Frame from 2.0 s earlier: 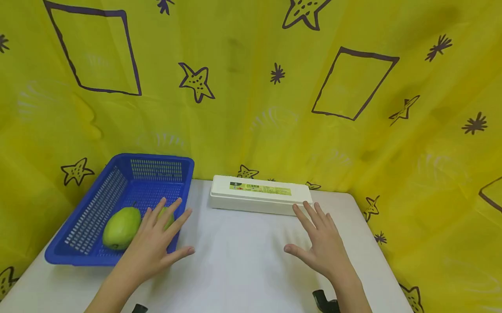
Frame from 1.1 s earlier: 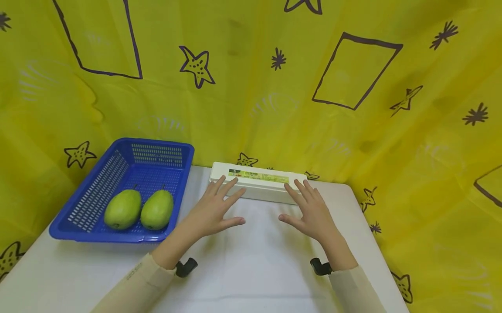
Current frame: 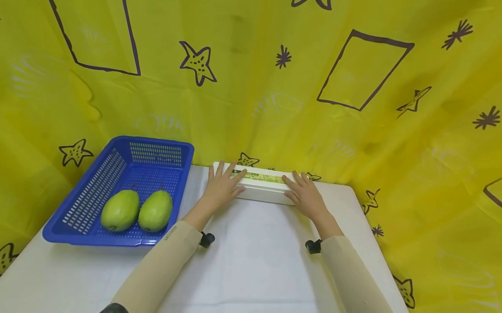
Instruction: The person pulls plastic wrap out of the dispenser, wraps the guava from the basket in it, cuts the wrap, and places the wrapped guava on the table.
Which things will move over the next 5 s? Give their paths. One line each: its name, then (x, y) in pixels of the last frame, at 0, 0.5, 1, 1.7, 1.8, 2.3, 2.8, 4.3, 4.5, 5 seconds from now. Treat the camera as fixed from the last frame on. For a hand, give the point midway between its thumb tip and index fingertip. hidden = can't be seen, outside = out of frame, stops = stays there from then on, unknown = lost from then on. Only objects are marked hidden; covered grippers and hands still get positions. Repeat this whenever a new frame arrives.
left hand: (249, 179) (246, 178) (247, 174) (247, 166) (246, 165) (247, 159) (247, 166) (246, 171) stops
right hand: (287, 186) (288, 185) (290, 182) (293, 180) (295, 182) (295, 180) (294, 171) (284, 175) stops

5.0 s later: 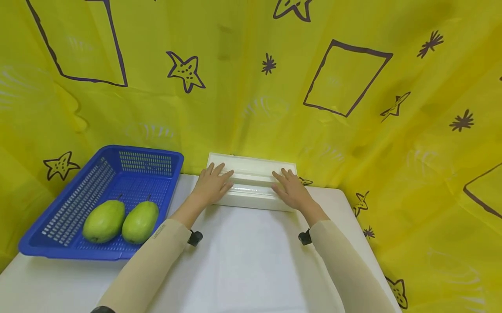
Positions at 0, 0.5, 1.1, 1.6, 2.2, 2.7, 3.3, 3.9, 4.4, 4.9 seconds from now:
left hand: (235, 177) (228, 184) (229, 186) (226, 181) (230, 185) (229, 181) (227, 177) (225, 175) (226, 173) (225, 170)
right hand: (277, 180) (281, 192) (281, 196) (281, 195) (285, 194) (287, 194) (289, 193) (289, 194) (291, 188) (294, 183)

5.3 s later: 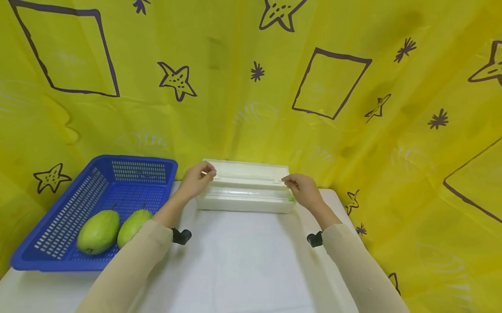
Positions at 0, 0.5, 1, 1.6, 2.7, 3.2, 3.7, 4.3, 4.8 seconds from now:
left hand: (218, 173) (217, 172) (216, 170) (216, 168) (216, 164) stops
right hand: (288, 181) (289, 180) (291, 178) (293, 175) (298, 172) (300, 171) (303, 169) (307, 170) (311, 172)

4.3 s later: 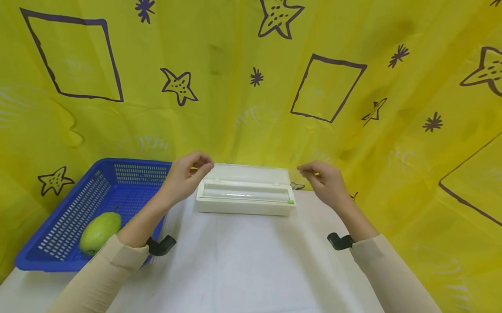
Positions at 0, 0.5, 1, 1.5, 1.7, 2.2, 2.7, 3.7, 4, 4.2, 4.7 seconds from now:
clear plastic wrap sheet: (251, 180) (253, 180) (253, 179) (254, 179) (254, 179) (255, 178) (255, 178) (256, 177) (255, 180) (253, 186) (242, 209)
left hand: (215, 165) (215, 165) (215, 164) (213, 163) (212, 163) (211, 162) (209, 162) (206, 162) (202, 161) (196, 165) (189, 181)
right hand: (306, 172) (309, 173) (313, 172) (315, 172) (316, 171) (320, 171) (323, 169) (330, 169) (329, 177) (324, 197) (290, 265)

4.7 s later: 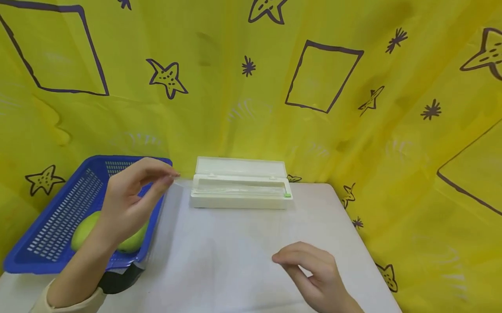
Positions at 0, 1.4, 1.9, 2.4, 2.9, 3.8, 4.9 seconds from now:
clear plastic wrap sheet: (234, 207) (242, 245) (241, 248) (239, 247) (238, 251) (237, 254) (244, 239)
left hand: (177, 178) (190, 285) (196, 279) (196, 285) (191, 301) (196, 296) (130, 237)
right hand: (284, 262) (297, 290) (289, 285) (287, 292) (284, 297) (284, 294) (226, 244)

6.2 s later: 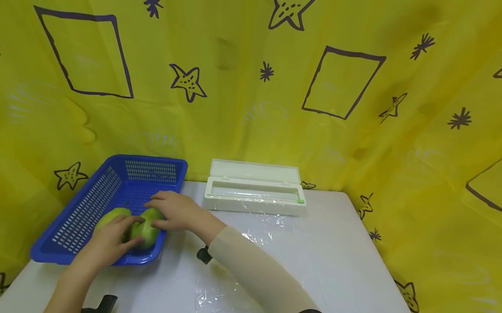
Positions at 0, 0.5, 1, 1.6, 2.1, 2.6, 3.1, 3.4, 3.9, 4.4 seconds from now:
green guava: (147, 228) (143, 230) (141, 230) (143, 213) (150, 211) (167, 212) (186, 216) (199, 219) (218, 224) (232, 230)
left hand: (147, 231) (148, 233) (145, 230) (140, 219) (148, 217) (162, 217) (180, 221) (193, 223) (213, 229) (229, 234)
right hand: (152, 216) (148, 221) (148, 229) (147, 213) (157, 208) (178, 207) (198, 213) (211, 216) (230, 223) (246, 231)

